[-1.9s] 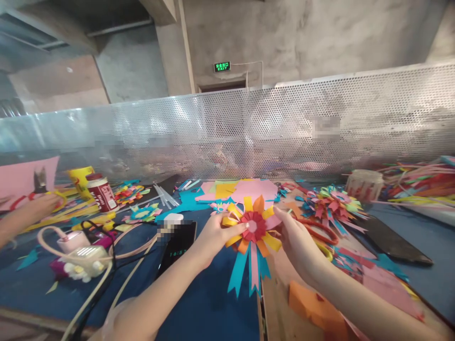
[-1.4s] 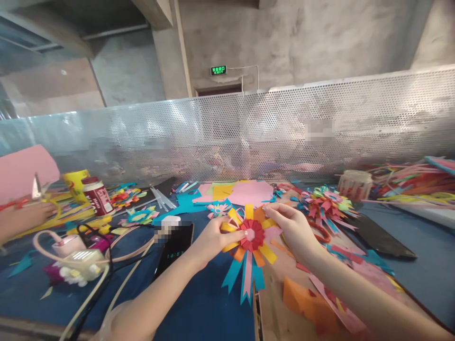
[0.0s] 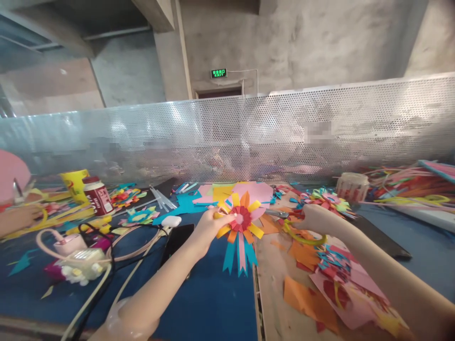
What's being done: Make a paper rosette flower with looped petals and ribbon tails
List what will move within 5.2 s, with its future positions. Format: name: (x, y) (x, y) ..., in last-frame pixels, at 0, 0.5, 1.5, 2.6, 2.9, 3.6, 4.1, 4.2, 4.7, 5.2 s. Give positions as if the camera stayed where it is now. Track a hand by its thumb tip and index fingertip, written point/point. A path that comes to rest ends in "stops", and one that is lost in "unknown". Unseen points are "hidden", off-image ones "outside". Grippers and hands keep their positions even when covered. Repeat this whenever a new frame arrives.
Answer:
yellow and red paper rosette with blue tails: (240, 222) (235, 209) (220, 196) (202, 188) (202, 188) (205, 190) (205, 191) (206, 191) (209, 192) (213, 194)
scissors with yellow and red handles: (299, 228) (284, 194) (276, 218) (259, 222) (261, 222) (263, 221) (264, 221) (265, 220) (279, 212) (289, 214)
left hand: (236, 215)/(234, 213) (231, 207)/(229, 204) (211, 202)/(216, 196) (191, 198)/(194, 191) (192, 198)/(195, 191) (196, 202)/(200, 194) (198, 202)/(201, 194) (198, 202)/(202, 194) (199, 202)/(208, 197) (208, 193)/(207, 193)
right hand: (292, 224)/(305, 225) (277, 199)/(284, 199) (269, 218)/(277, 216) (275, 230)/(272, 216) (275, 228)/(274, 215) (275, 227)/(274, 212) (276, 226)/(276, 215) (273, 226)/(275, 218) (268, 218)/(278, 214) (277, 211)/(280, 211)

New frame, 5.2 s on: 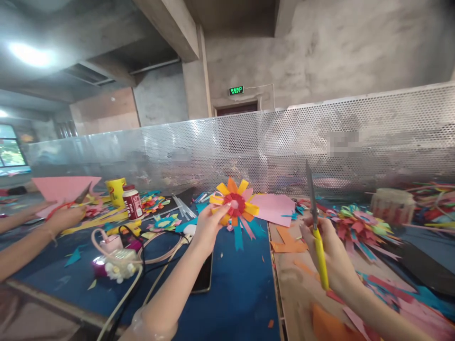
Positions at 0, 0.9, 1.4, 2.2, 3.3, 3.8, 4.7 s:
yellow and red paper rosette with blue tails: (235, 206) (240, 211) (239, 215) (250, 225) (268, 234) stops
scissors with yellow and red handles: (316, 232) (301, 239) (306, 238) (305, 250) (329, 255) stops
left hand: (231, 204)/(229, 204) (236, 211)/(231, 211) (236, 211)/(232, 212) (247, 219)/(244, 216) (262, 236)/(262, 233) (267, 244)/(263, 245) (264, 245)/(257, 251)
right hand: (302, 228)/(305, 227) (288, 235)/(288, 245) (294, 227)/(291, 246) (304, 247)/(311, 251) (274, 238)/(268, 247) (270, 238)/(264, 244) (267, 240)/(266, 249)

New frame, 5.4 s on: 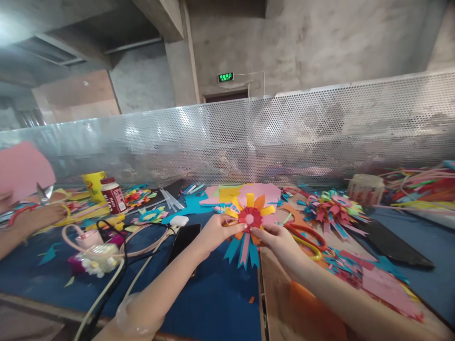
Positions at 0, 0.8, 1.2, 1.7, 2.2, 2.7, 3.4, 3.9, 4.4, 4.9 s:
yellow and red paper rosette with blue tails: (250, 222) (250, 223) (252, 225) (246, 222) (246, 222) (247, 223) (246, 219) (291, 190) (329, 197) (320, 196)
left hand: (247, 225)/(243, 232) (244, 229)/(244, 230) (246, 228)/(244, 229) (239, 217)/(235, 209) (248, 232)/(249, 233) (247, 232)/(247, 238) (243, 218)/(242, 218) (246, 221)/(243, 218) (241, 219)/(238, 215) (238, 221)/(238, 220)
right hand: (251, 226)/(250, 233) (254, 223)/(249, 229) (252, 226)/(246, 226) (252, 228)/(250, 230) (252, 229)/(251, 231) (250, 231)/(249, 231) (255, 226)/(252, 229) (297, 189)/(298, 192) (339, 191)/(339, 194) (331, 194)/(347, 181)

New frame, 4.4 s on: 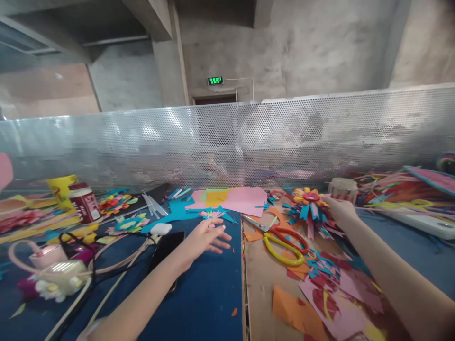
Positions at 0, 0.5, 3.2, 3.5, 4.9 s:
notched pink paper sheet: (245, 200) (245, 200) (238, 190) hidden (185, 184)
left hand: (226, 226)/(224, 221) (223, 228)/(224, 226) (225, 251)/(221, 250) (227, 244)/(223, 246) (187, 207)/(181, 209)
right hand: (319, 195)/(319, 197) (312, 198)/(326, 185) (255, 188)/(256, 188) unknown

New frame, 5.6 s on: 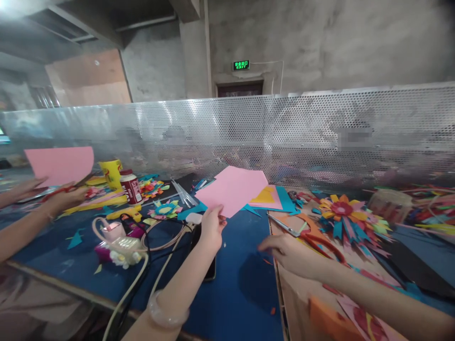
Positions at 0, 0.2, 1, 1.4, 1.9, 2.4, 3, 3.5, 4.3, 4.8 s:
scissors with yellow and red handles: (309, 242) (309, 242) (309, 242) (309, 242) (313, 246) (317, 223) (246, 254) stops
notched pink paper sheet: (232, 189) (232, 191) (238, 195) (242, 196) (243, 196) (240, 190) (240, 182) (253, 192) (243, 186) (243, 185)
pile of colored paper scraps: (363, 305) (363, 305) (363, 305) (363, 305) (363, 305) (363, 305) (363, 305) (376, 296) (400, 295) (407, 293)
left hand: (225, 206)/(219, 208) (225, 207)/(219, 209) (228, 207)/(224, 210) (233, 208)/(226, 210) (234, 208)/(226, 211) (231, 203)/(225, 203) (224, 197)/(225, 196) (238, 205)/(234, 201) (232, 203)/(227, 202) (232, 201)/(227, 199)
right hand: (274, 250)/(256, 251) (252, 229)/(241, 227) outside/(258, 305) (302, 338)/(280, 286) (308, 247)/(305, 245) (302, 224)/(305, 229) (241, 252)/(245, 241) (294, 233)/(292, 228) (298, 304)/(277, 272) (307, 296)/(285, 281)

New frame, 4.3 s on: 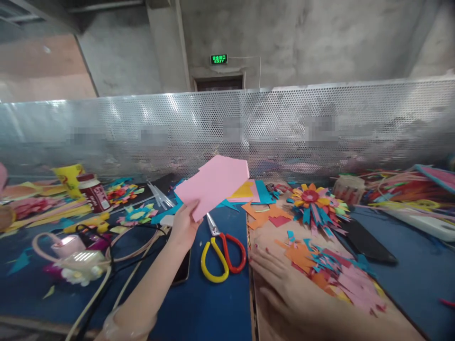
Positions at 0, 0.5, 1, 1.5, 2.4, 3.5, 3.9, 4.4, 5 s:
notched pink paper sheet: (213, 184) (213, 182) (218, 182) (213, 185) (214, 191) (209, 189) (190, 182) (195, 197) (224, 244)
left hand: (202, 201)/(197, 201) (201, 200)/(198, 198) (199, 200)/(199, 200) (190, 196)/(192, 195) (189, 196)/(189, 191) (187, 197)/(186, 194) (186, 202)/(187, 200) (202, 217)/(208, 216) (192, 203)/(204, 208)
right hand: (265, 292)/(248, 264) (272, 282)/(252, 272) (263, 186)/(271, 176) (241, 190)/(246, 195) (239, 177)/(242, 181) (255, 165)/(258, 175) (262, 210)/(264, 207) (231, 171)/(227, 165) (225, 199)/(230, 201)

